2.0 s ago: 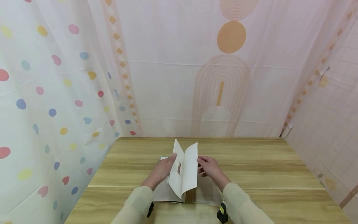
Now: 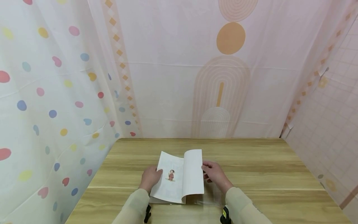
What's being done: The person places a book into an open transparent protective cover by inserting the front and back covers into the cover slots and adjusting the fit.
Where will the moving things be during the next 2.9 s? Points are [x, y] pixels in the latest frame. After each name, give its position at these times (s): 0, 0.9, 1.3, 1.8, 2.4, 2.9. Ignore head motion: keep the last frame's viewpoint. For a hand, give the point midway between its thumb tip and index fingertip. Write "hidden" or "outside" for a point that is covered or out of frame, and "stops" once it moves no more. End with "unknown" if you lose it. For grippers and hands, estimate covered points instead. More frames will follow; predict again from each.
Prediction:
left hand: [152, 169] [155, 166] [174, 165] [184, 167] [182, 169] [179, 170]
right hand: [192, 165] [194, 165] [192, 164] [190, 165] [193, 167] [190, 175]

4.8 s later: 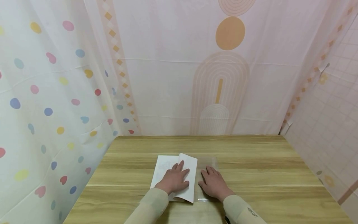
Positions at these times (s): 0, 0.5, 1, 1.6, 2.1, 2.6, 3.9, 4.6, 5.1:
paperback book: [175, 177] [175, 177] [175, 177] [175, 177] [177, 176] [178, 177] [180, 178] [181, 177] [183, 178]
left hand: [180, 175] [182, 174] [182, 174] [184, 173] [186, 171] [183, 167] [178, 171] stops

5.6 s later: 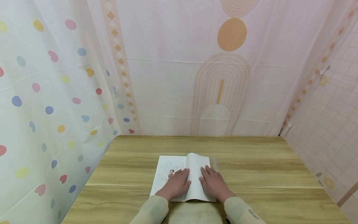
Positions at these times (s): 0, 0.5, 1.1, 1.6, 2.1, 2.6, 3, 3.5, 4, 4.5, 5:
right hand: [193, 172] [192, 173] [191, 173] [191, 174] [190, 176] [191, 177] [193, 174] [201, 168] [207, 167] [208, 165] [210, 163]

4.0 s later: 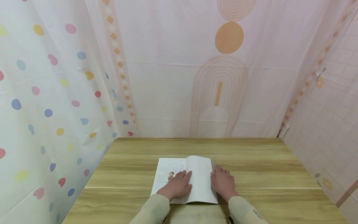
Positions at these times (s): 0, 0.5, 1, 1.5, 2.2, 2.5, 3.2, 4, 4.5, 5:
paperback book: [185, 180] [185, 180] [185, 180] [186, 179] [187, 178] [187, 178] [184, 178] [180, 178] [176, 179] [175, 179]
transparent book cover: [208, 180] [208, 180] [208, 180] [208, 177] [207, 173] [206, 173] [198, 171] [191, 171] [184, 173] [180, 176]
left hand: [183, 177] [183, 176] [183, 176] [183, 173] [186, 169] [185, 168] [181, 165] [176, 163] [174, 161] [171, 156]
right hand: [206, 168] [207, 167] [209, 165] [207, 164] [204, 158] [201, 156] [192, 156] [180, 167] [176, 172] [173, 181]

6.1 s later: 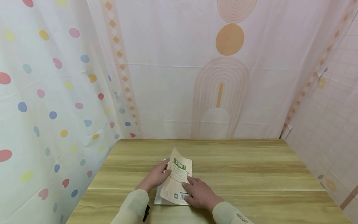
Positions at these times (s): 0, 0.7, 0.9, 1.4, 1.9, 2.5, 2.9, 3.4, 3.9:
left hand: [164, 162] [158, 164] [157, 164] [157, 166] [157, 171] [157, 174] [156, 177] [159, 179] [168, 178]

